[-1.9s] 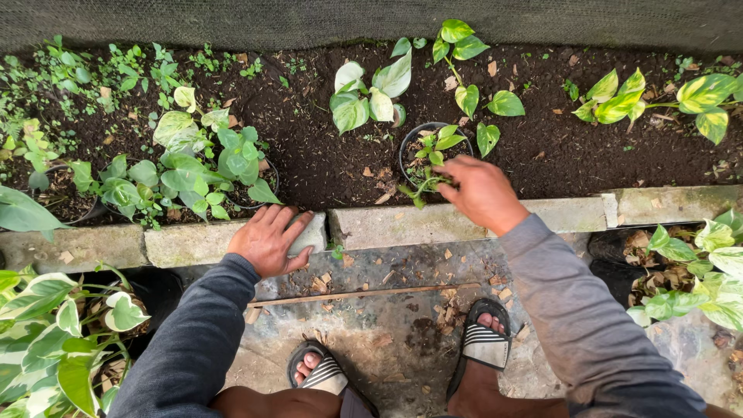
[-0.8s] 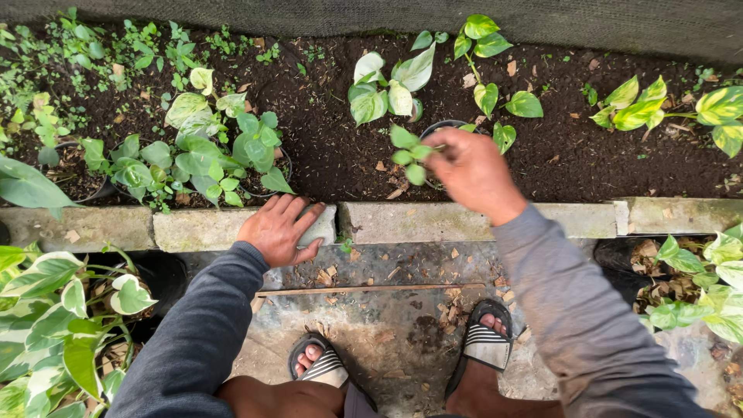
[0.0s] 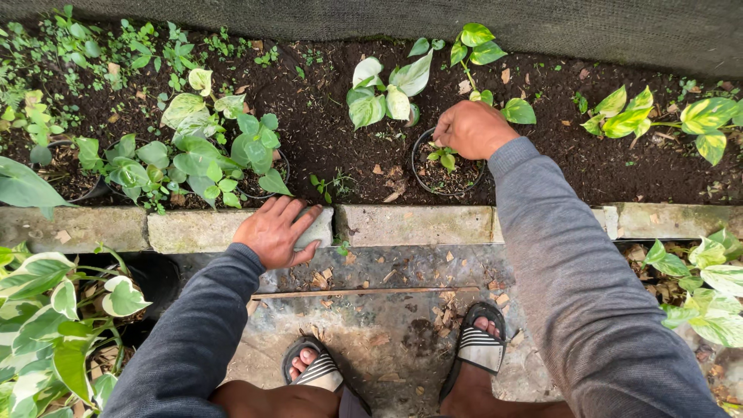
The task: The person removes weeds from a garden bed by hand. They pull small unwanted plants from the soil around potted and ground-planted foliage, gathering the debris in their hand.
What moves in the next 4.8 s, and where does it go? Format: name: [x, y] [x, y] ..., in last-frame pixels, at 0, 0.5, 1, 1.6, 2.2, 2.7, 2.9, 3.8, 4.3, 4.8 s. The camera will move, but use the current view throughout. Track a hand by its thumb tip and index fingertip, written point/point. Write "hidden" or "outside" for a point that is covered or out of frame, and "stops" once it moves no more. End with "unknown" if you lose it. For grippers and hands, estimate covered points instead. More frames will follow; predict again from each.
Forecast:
small black pot with yellow-green seedling: [447, 163] [447, 163] [447, 163] [447, 163] [447, 163] [447, 163] [453, 150] [596, 180] stops
right hand: [440, 143]/[441, 141] [470, 141]/[459, 135] [459, 150]/[451, 142] [459, 107]/[458, 98] [442, 193]/[443, 178] [451, 185]/[462, 181] [472, 170]/[479, 165] [582, 180]/[576, 184] [393, 182]/[390, 170] [346, 175]/[341, 173]

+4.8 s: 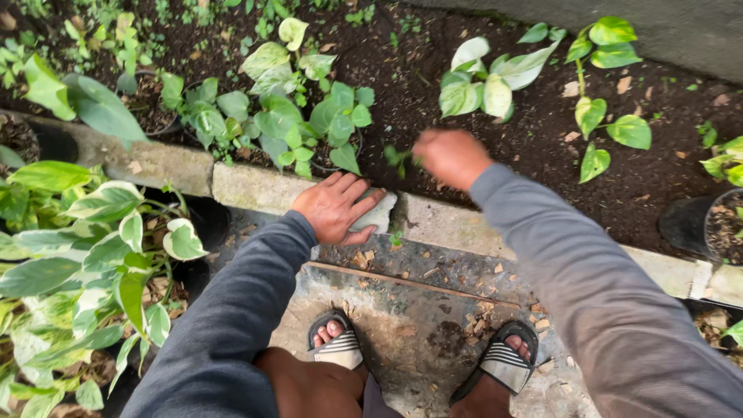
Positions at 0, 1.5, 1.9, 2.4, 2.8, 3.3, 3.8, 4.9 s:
small leafy weed sprig: [398, 159] [396, 152] [404, 123] [387, 136] [403, 140] hidden hidden hidden
right hand: [420, 163]/[416, 159] [412, 152]/[404, 144] [415, 144]/[418, 111] [409, 137]/[401, 131] [430, 145]/[428, 142] [457, 157]/[480, 129] [431, 164]/[453, 127] [398, 122]/[403, 125]

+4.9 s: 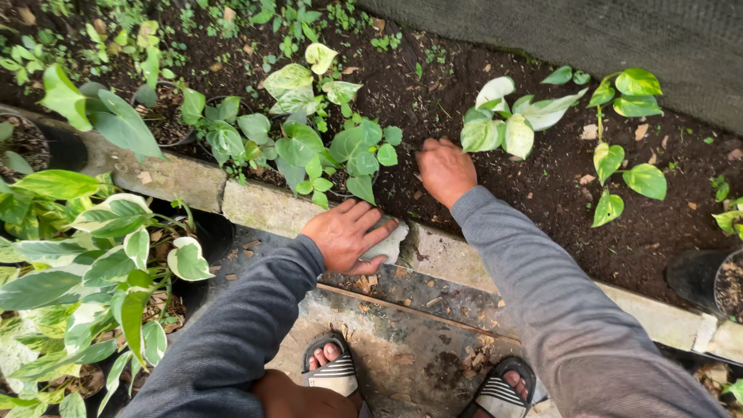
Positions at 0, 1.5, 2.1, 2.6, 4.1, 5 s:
small black pot with green heart-shaped leaves: [354, 172] [354, 172] [354, 172] [354, 172] [354, 172] [655, 234]
long-stemmed weed with round leaves: [381, 143] [381, 143] [391, 151] [410, 112] stops
right hand: [421, 160]/[425, 163] [415, 78]/[418, 60] [408, 166]/[400, 147] [397, 150]/[394, 146] [437, 150]/[435, 140] [662, 250]/[670, 245]

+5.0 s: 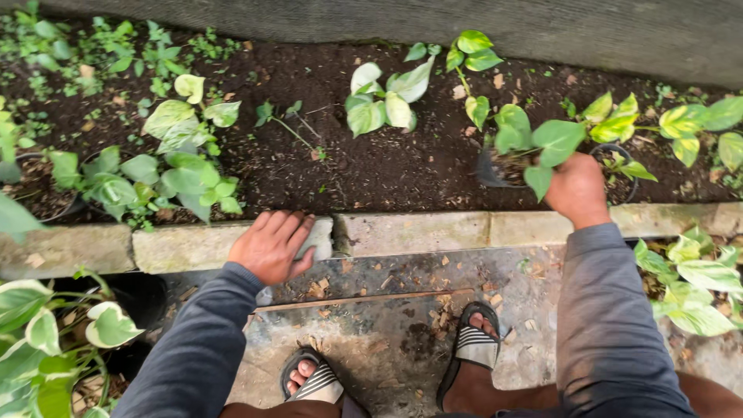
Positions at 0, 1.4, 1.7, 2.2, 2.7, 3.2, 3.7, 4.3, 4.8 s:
small black pot with green heart-shaped leaves: [517, 157] [539, 183] stops
long-stemmed weed with round leaves: [282, 118] [282, 118] [282, 118] [246, 91] [272, 68] stops
right hand: [531, 167]/[536, 162] [444, 210]/[469, 185] [327, 190]/[326, 139] [271, 145]/[266, 129] [261, 179]/[250, 160] [247, 194]/[245, 174] [294, 190]/[279, 176] [227, 151]/[221, 130] [268, 122]/[271, 116]

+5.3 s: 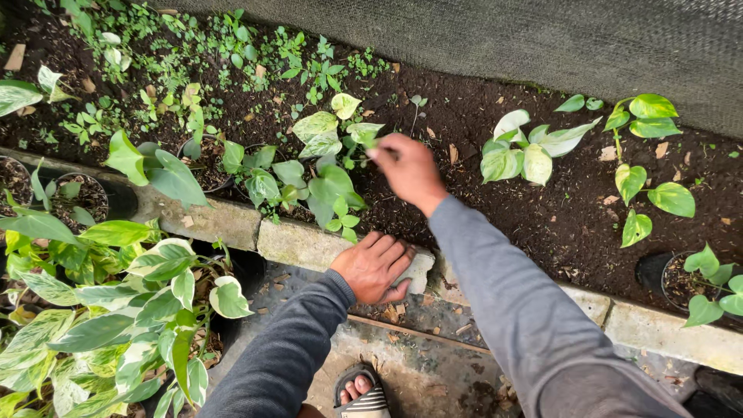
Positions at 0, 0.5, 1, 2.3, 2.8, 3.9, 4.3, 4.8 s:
clump of small weeds: hidden hidden hidden [383, 59] [383, 59] [433, 84] [432, 118] [458, 86]
left hand: [406, 281]/[409, 248] [406, 282]/[409, 248] [405, 282]/[408, 249] [392, 274]/[392, 247] [394, 276]/[395, 246] [398, 279]/[399, 250] stops
right hand: [374, 151]/[376, 148] [374, 166]/[369, 156] [400, 127]/[398, 113] [309, 111]/[300, 101] [370, 124]/[341, 91] [411, 119]/[444, 82] [420, 141]/[430, 113] [443, 105]/[467, 85]

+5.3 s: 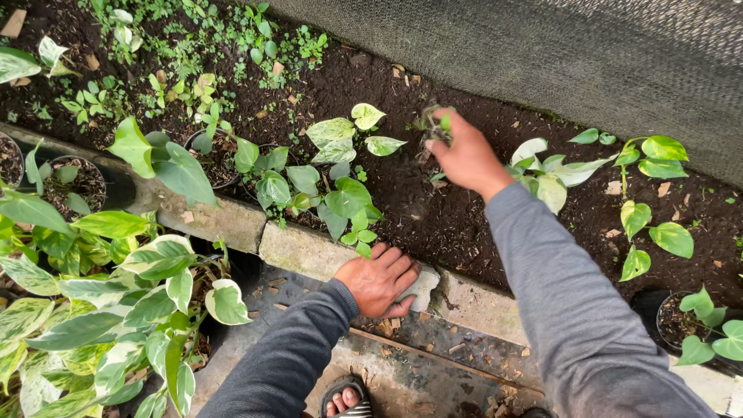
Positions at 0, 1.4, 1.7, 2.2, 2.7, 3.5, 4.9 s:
clump of small weeds: [437, 128] [411, 110] [435, 128] [452, 129] [426, 145] [426, 129] [443, 95]
right hand: [424, 144]/[429, 112] [410, 143]/[411, 123] [438, 153]/[434, 144] [451, 147]/[453, 135] [430, 167]/[429, 157] [432, 146]/[426, 136] [440, 100]/[451, 86]

